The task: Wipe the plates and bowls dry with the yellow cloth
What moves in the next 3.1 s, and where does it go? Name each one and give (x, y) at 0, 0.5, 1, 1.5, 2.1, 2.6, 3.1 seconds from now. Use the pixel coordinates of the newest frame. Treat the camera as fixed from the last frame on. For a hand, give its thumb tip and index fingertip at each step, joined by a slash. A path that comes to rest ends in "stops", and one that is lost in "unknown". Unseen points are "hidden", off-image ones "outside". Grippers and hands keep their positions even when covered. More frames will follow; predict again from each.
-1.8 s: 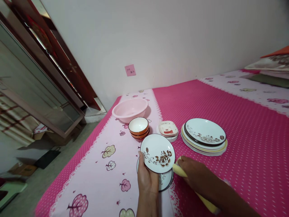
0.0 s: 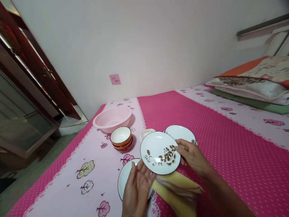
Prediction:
small white plate with dark brown flowers: (160, 153) (184, 136) (185, 137) (183, 137) (181, 136) stops
left hand: (135, 161)/(144, 155) (138, 162)/(148, 159) (139, 163)/(148, 160) (140, 162)/(148, 160) (151, 164)/(157, 165) stops
right hand: (173, 146)/(172, 148) (198, 136)/(197, 137) (196, 138)/(197, 139) (195, 139)/(196, 139) (193, 139)/(194, 136) (189, 141)/(192, 136) (185, 149)/(186, 137)

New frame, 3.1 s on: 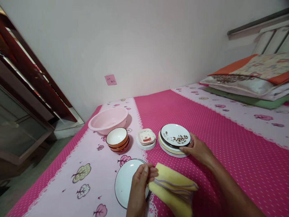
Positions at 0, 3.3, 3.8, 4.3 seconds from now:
right hand: (180, 147)/(182, 135) (179, 207)/(171, 200) outside/(174, 213) (172, 207)/(166, 195)

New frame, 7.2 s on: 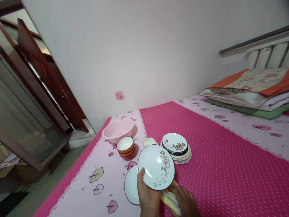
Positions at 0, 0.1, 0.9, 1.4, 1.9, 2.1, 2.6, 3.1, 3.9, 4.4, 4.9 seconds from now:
yellow cloth: (171, 197) (171, 197) (186, 184) (177, 150) (159, 167) (160, 169) (158, 163) (169, 173) (162, 160) (163, 186) (159, 165)
small white plate with pale brown flowers: (156, 167) (155, 167) (149, 168) (150, 170) (157, 173) (158, 173) (163, 174) (154, 171) (164, 176) (159, 174) (165, 178)
left hand: (144, 166)/(148, 161) (143, 166)/(147, 160) (131, 168)/(140, 159) (133, 167)/(142, 159) (142, 167)/(150, 160) (142, 167)/(152, 161) (145, 166)/(154, 160) (138, 168)/(147, 161) (146, 167)/(155, 161) (142, 165)/(159, 164) (146, 167)/(156, 162)
right hand: (173, 203)/(168, 188) (172, 203)/(168, 190) (196, 189)/(193, 184) (177, 157)/(178, 146) (160, 179)/(151, 162) (165, 181)/(151, 174) (160, 168)/(150, 161) (172, 182)/(161, 176) (166, 165)/(158, 156) (169, 189)/(157, 190) (162, 170)/(152, 167)

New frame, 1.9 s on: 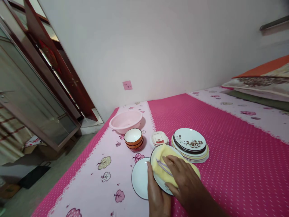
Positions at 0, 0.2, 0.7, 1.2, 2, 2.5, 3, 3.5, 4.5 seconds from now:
yellow cloth: (172, 165) (172, 167) (171, 160) (183, 172) (175, 157) (177, 186) (172, 162) (179, 172) (204, 160)
small white plate with pale brown flowers: (169, 171) (171, 171) (178, 173) (165, 169) (177, 175) (171, 173) (179, 178) (170, 173) (183, 178)
left hand: (151, 162)/(160, 156) (152, 162)/(164, 157) (156, 162)/(166, 156) (147, 163)/(157, 156) (156, 163)/(166, 157) (151, 160)/(172, 161) (156, 162)/(168, 159) (151, 163)/(164, 159) (181, 180)/(186, 172)
right hand: (172, 178)/(163, 158) (178, 181)/(162, 171) (174, 167)/(163, 158) (186, 183)/(173, 174) (180, 163)/(171, 153) (184, 191)/(169, 191) (175, 169)/(163, 164) (185, 177)/(175, 170) (211, 155)/(202, 145)

